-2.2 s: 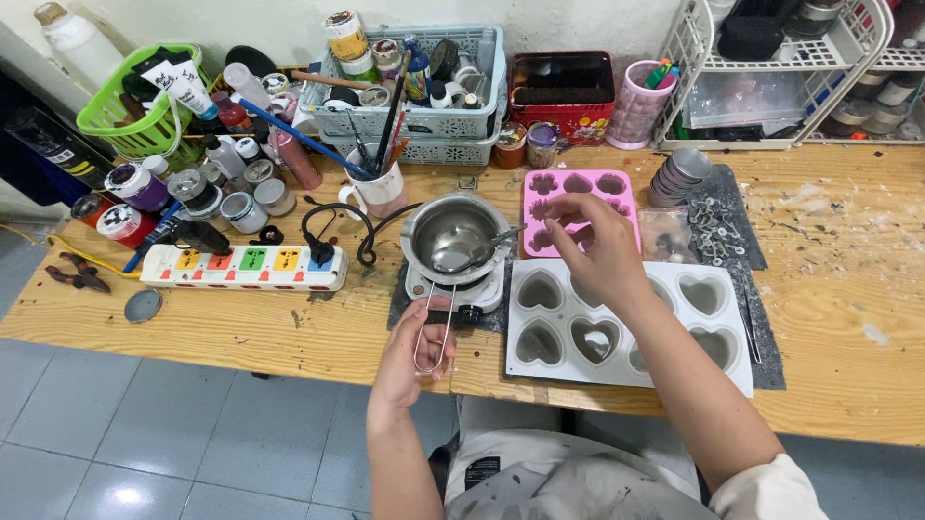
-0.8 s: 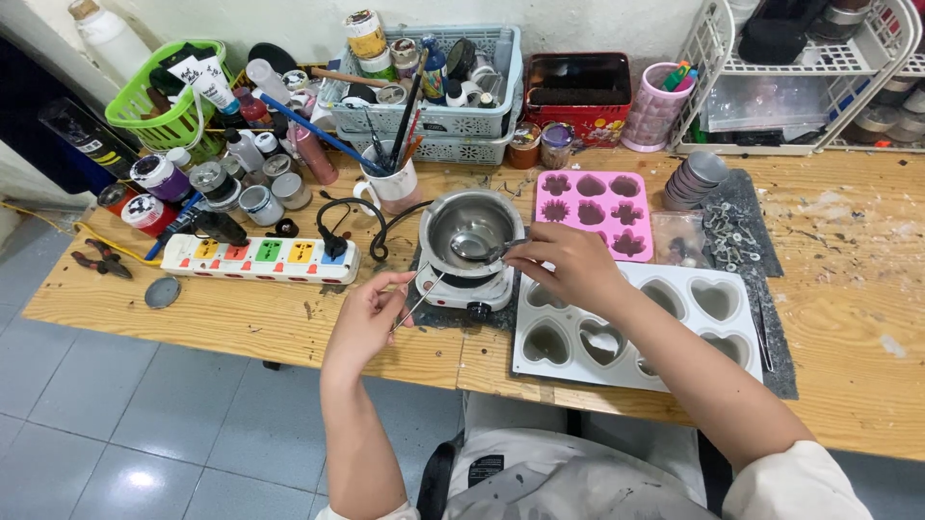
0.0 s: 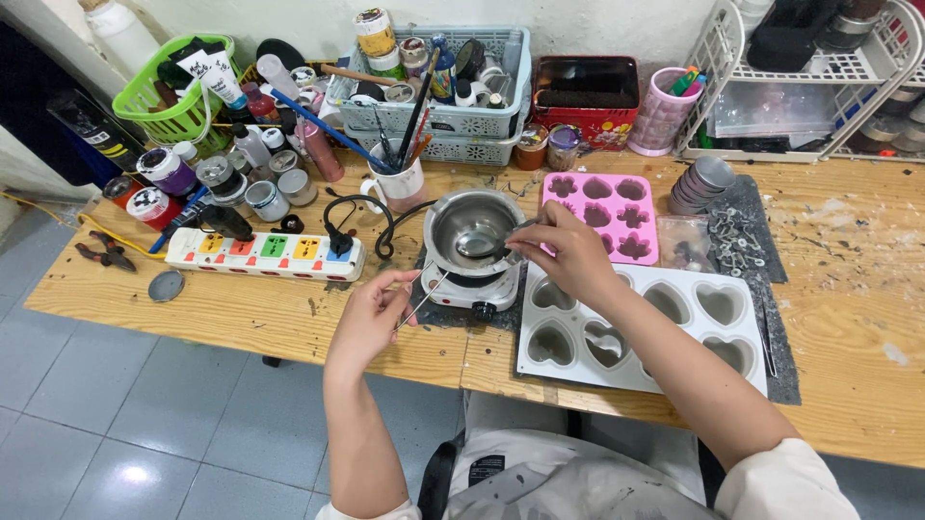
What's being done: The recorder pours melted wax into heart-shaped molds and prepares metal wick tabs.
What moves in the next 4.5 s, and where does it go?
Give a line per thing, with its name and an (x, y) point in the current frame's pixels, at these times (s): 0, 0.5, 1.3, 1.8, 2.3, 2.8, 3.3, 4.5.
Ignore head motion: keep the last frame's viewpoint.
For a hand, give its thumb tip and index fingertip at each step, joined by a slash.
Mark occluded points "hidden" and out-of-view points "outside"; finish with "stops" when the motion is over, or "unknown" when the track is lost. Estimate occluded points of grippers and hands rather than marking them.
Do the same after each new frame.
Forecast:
left hand: (409, 289)/(421, 275) (409, 295)/(420, 277) (410, 327)/(393, 305) (511, 354)/(510, 351) (522, 336)/(518, 336) (525, 335)/(520, 333) (562, 332)/(559, 325) (667, 291)/(669, 264)
right hand: (516, 252)/(510, 237) (522, 235)/(525, 222) (807, 314)/(807, 303) (765, 353)/(769, 344) (763, 355)/(767, 340) (768, 356)/(770, 339) (790, 339)/(792, 320) (729, 269)/(729, 258)

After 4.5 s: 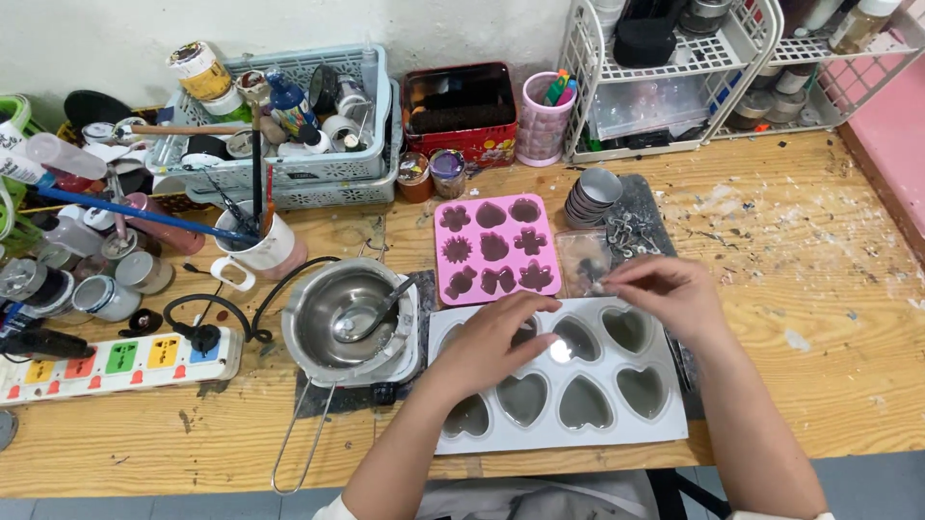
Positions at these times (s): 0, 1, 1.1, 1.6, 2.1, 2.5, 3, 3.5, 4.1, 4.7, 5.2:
small wick with metal tab: (601, 282) (564, 320) (563, 323) (584, 303) (566, 326) (560, 325) (561, 333) (559, 357) (565, 363) (559, 351) (560, 346)
left hand: (554, 342)/(554, 307) (555, 329)/(556, 321) (554, 331)/(557, 322) (549, 336)/(547, 321) (556, 343)/(560, 328) (558, 337)/(551, 316) (560, 347)/(552, 330) (555, 363)/(551, 355) (562, 379)/(563, 354) (555, 365)/(555, 351) (556, 358)/(557, 345)
right hand: (620, 287)/(618, 276) (581, 325)/(583, 318) (581, 329)/(582, 322) (601, 316)/(593, 298) (574, 331)/(571, 321) (577, 331)/(575, 320) (576, 336)/(576, 321) (577, 368)/(567, 354) (589, 368)/(578, 355) (608, 300)/(594, 283) (577, 358)/(570, 336)

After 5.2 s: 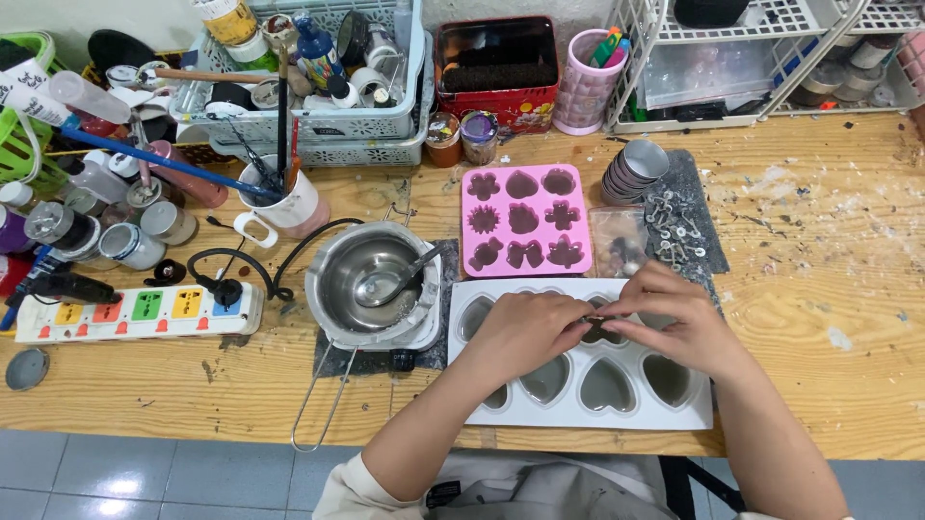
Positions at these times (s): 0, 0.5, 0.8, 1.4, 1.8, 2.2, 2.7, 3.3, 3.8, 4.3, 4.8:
small wick with metal tab: (593, 318) (593, 300) (591, 299) (595, 297) (606, 296) (614, 294) (692, 242) (574, 249) (560, 245) stops
left hand: (587, 330)/(589, 317) (589, 317)/(583, 298) (588, 314)/(582, 298) (586, 310)/(590, 294) (590, 316)/(593, 296) (595, 320)/(600, 293) (538, 302)/(541, 292) (537, 293)/(539, 277) (541, 303)/(545, 276) (543, 302)/(543, 267) (541, 300)/(542, 267)
right hand: (609, 331)/(604, 309) (614, 308)/(611, 295) (612, 305)/(608, 292) (614, 302)/(613, 289) (622, 303)/(619, 289) (627, 306)/(624, 290) (694, 244)/(701, 237) (588, 255)/(582, 239) (578, 255)/(565, 241) stops

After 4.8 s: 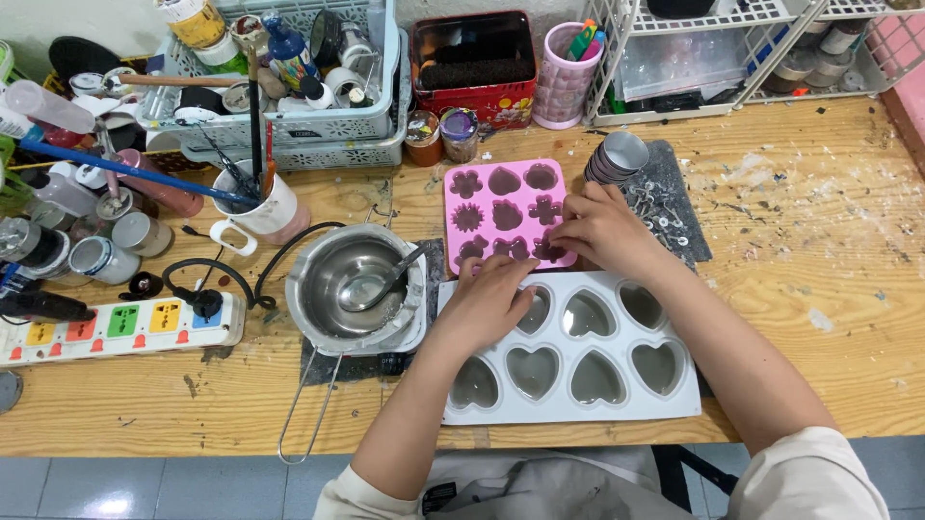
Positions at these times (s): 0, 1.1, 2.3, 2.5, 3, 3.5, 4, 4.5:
left hand: (534, 295)/(533, 263) (533, 295)/(532, 264) (531, 294)/(531, 262) (531, 294)/(530, 262) (530, 290)/(533, 259) (545, 278)/(548, 266) (599, 302)/(592, 290) (631, 251)/(637, 245)
right hand: (564, 251)/(553, 242) (561, 252)/(549, 241) (562, 253)/(549, 243) (562, 253)/(549, 244) (560, 242)/(558, 232) (673, 245)/(675, 232) (655, 249)/(655, 237) (658, 233)/(656, 228)

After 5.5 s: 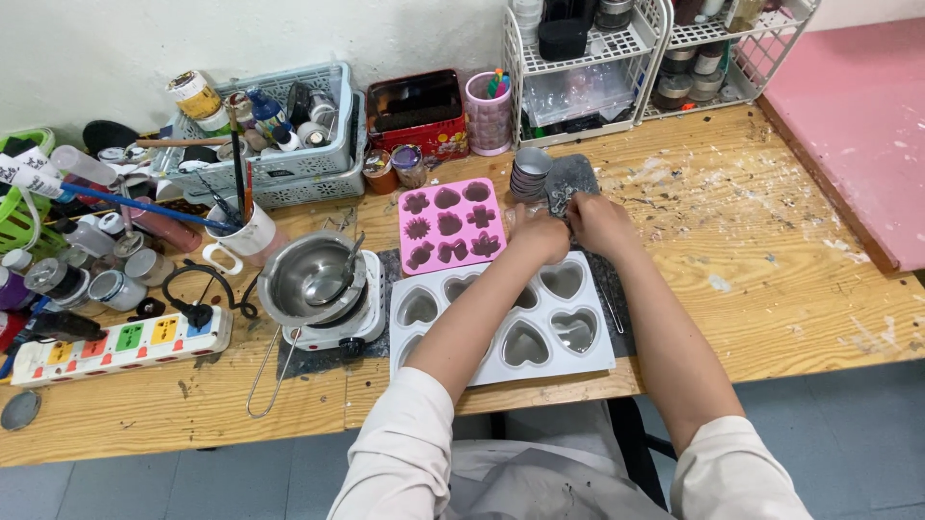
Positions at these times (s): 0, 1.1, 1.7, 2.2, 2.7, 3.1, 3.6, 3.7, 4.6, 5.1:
small wick with metal tab: hidden hidden (568, 189) (548, 204) (531, 227) (490, 291) (458, 405) (458, 402) (503, 304) (488, 278)
left hand: (552, 246)/(555, 246) (556, 246)/(556, 239) (563, 238)/(561, 236) (546, 208)/(547, 205) (522, 238)/(524, 225) (480, 301)/(483, 287) (455, 416)/(444, 410) (453, 408)/(444, 401) (484, 315)/(489, 295) (472, 292)/(477, 271)
right hand: (570, 215)/(576, 210) (574, 203)/(581, 202) (570, 197)/(573, 191) (553, 211)/(556, 207) (544, 230)/(541, 227) (504, 302)/(500, 287) (469, 418)/(464, 406) (472, 415)/(467, 401) (519, 313)/(521, 309) (502, 287)/(502, 273)

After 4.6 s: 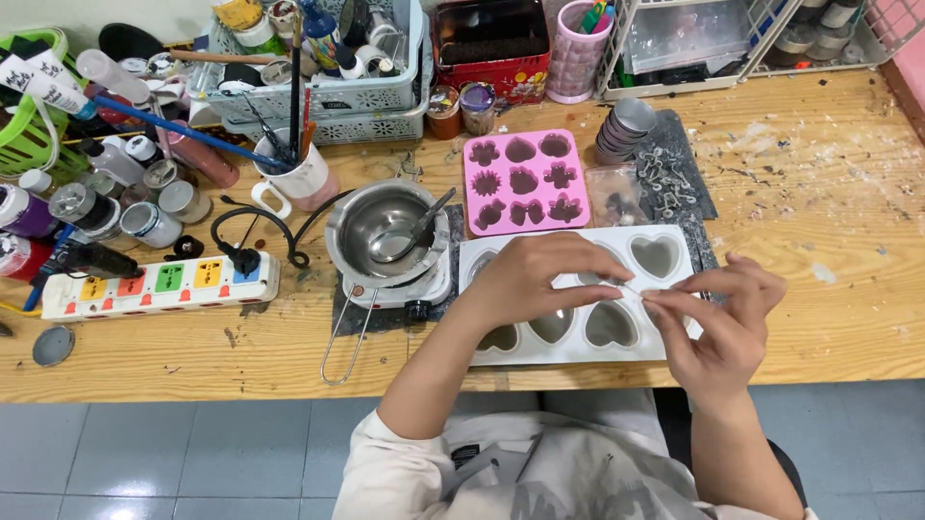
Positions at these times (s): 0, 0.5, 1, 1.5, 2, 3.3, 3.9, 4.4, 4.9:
small wick with metal tab: (632, 290) (609, 258) (601, 256) (607, 222) (566, 177) (549, 175) stops
left hand: (610, 301)/(620, 279) (586, 271)/(597, 249) (585, 271)/(592, 252) (586, 287)/(560, 233) (572, 275)/(540, 235) (569, 265)/(543, 227) stops
right hand: (643, 302)/(653, 299) (622, 270)/(629, 254) (617, 263)/(620, 249) (632, 232)/(628, 215) (584, 182)/(578, 171) (558, 180)/(555, 173) stops

